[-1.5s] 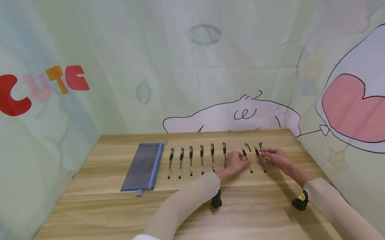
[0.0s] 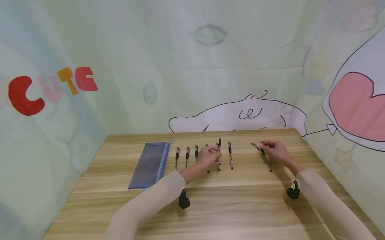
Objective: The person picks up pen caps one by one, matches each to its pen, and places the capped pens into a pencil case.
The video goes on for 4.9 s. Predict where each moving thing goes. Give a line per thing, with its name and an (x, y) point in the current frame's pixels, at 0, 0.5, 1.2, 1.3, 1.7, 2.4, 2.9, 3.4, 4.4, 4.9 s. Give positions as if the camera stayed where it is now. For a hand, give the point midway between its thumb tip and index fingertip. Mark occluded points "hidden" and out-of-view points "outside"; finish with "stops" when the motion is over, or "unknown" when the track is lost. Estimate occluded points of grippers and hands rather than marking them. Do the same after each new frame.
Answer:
black gel pen: (220, 151) (214, 159) (211, 158) (212, 158) (218, 159) (222, 158) (220, 158) (221, 157) (224, 155) (226, 155)
black pen cap: (254, 145) (253, 144) (241, 136) (239, 136) (229, 136) (224, 137) (222, 140) (223, 138) (226, 139) (228, 140)
left hand: (213, 152) (207, 158) (205, 158) (206, 158) (212, 160) (216, 160) (214, 160) (216, 160) (217, 158) (220, 160)
right hand: (252, 144) (246, 144) (234, 137) (232, 137) (221, 137) (216, 138) (213, 140) (214, 139) (219, 139) (233, 144)

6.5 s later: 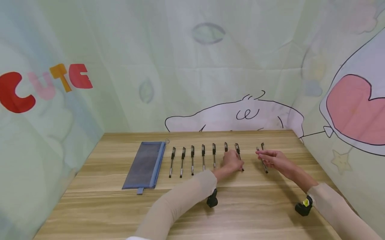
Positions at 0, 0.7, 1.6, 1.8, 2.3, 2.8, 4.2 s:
black gel pen: (263, 162) (263, 162) (263, 162) (263, 160) (263, 159) (256, 156) (207, 158)
left hand: (234, 162) (238, 158) (257, 168) (258, 167) (256, 167) (247, 161) (202, 164)
right hand: (249, 153) (252, 156) (265, 153) (264, 154) (265, 153) (266, 151) (263, 143)

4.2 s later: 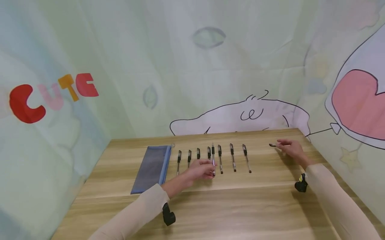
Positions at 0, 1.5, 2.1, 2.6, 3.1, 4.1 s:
black gel pen: (214, 160) (217, 161) (219, 162) (221, 163) stops
black pen cap: (273, 145) (264, 144) (242, 141) (230, 140) (227, 140) (223, 142)
left hand: (209, 166) (213, 168) (215, 169) (217, 170) stops
right hand: (269, 142) (257, 145) (234, 141) (221, 140) (219, 142) (217, 143)

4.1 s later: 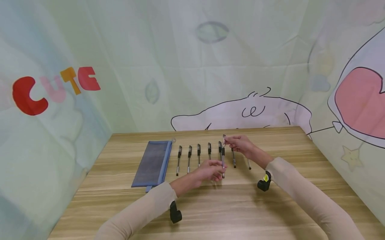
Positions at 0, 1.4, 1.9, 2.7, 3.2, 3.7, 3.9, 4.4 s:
black gel pen: (223, 161) (221, 161) (220, 160) (221, 158) (218, 159) (221, 158) (224, 158) (241, 155)
black pen cap: (224, 139) (220, 142) (220, 143) (221, 144) (218, 143) (221, 144) (226, 145) (241, 143)
left hand: (219, 168) (216, 157) (216, 158) (217, 158) (213, 160) (215, 158) (218, 158) (234, 156)
right hand: (217, 140) (214, 141) (213, 142) (213, 141) (222, 147) (240, 150) (248, 152) (259, 156)

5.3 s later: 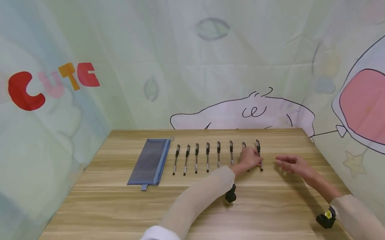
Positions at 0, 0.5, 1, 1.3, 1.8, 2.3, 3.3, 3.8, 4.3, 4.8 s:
left hand: (253, 158) (250, 159) (249, 152) (243, 146) (216, 135) (186, 137) (157, 156) (154, 159) (153, 158) (152, 157)
right hand: (268, 160) (269, 160) (270, 161) (269, 160) (259, 158) (253, 156) (248, 157) stops

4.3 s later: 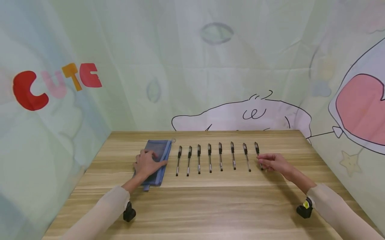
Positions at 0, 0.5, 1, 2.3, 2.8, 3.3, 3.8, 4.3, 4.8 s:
black gel pen: (179, 161) (179, 161) (179, 161) (179, 161) (178, 161) (179, 161) (177, 159) (169, 155) (165, 159)
right hand: (250, 158) (249, 158) (235, 155) (175, 151) (172, 156) (171, 158) (169, 152) (164, 148) (160, 153)

